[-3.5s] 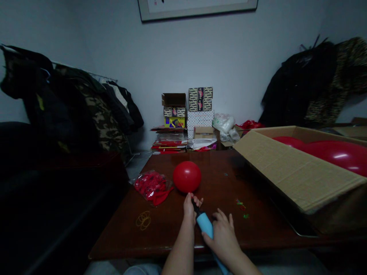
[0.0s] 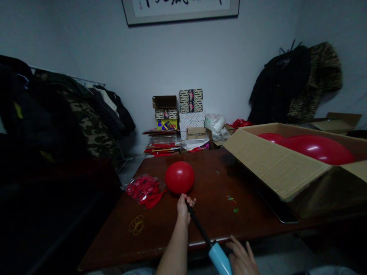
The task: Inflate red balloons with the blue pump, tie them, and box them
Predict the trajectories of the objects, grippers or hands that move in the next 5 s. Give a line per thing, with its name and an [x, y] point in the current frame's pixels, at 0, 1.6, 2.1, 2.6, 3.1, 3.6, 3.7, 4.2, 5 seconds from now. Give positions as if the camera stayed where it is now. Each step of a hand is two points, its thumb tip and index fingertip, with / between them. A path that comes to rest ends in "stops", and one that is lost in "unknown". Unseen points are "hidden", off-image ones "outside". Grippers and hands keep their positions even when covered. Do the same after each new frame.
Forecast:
blue hand pump: [215, 251] [216, 255] [214, 259] [207, 243] [198, 225] [217, 258] [218, 258] [211, 246] [200, 228]

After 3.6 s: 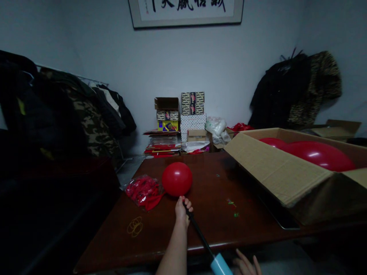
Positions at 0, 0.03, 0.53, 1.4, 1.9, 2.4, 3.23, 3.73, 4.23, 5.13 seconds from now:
blue hand pump: [217, 262] [218, 262] [211, 250] [200, 231] [220, 265] [215, 255] [200, 229] [215, 254] [214, 252] [199, 229]

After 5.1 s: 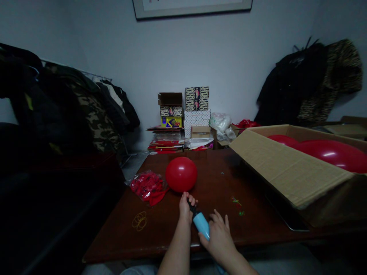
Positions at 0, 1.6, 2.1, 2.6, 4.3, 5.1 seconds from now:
red balloon: [181, 174] [190, 175] stops
blue hand pump: [203, 227] [212, 229] [232, 261] [226, 252] [229, 252] [217, 228]
left hand: [187, 191]/[188, 197] [195, 193]/[197, 198] [197, 194]/[198, 199] [195, 195]/[197, 200] [197, 198]/[197, 202] [200, 197]/[201, 198]
right hand: [203, 232]/[207, 223] [213, 234]/[217, 227] [242, 274]/[242, 273] [233, 270]/[236, 262] [234, 267]/[236, 255] [219, 234]/[222, 225]

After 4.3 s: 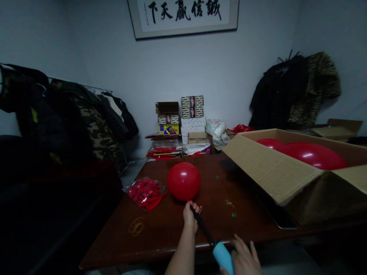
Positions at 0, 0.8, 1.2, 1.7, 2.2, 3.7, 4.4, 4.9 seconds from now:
blue hand pump: [220, 251] [209, 228] [210, 228] [227, 261] [219, 250] [223, 251] [209, 235] [229, 268]
right hand: [224, 265]/[226, 254] [211, 233]/[214, 225] [210, 232]/[214, 225] unknown

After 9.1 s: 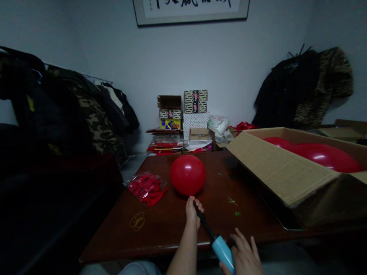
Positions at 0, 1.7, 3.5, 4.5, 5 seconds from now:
blue hand pump: [220, 246] [221, 242] [224, 246] [212, 230] [230, 255]
right hand: [224, 263]/[229, 254] [229, 258]/[232, 254] unknown

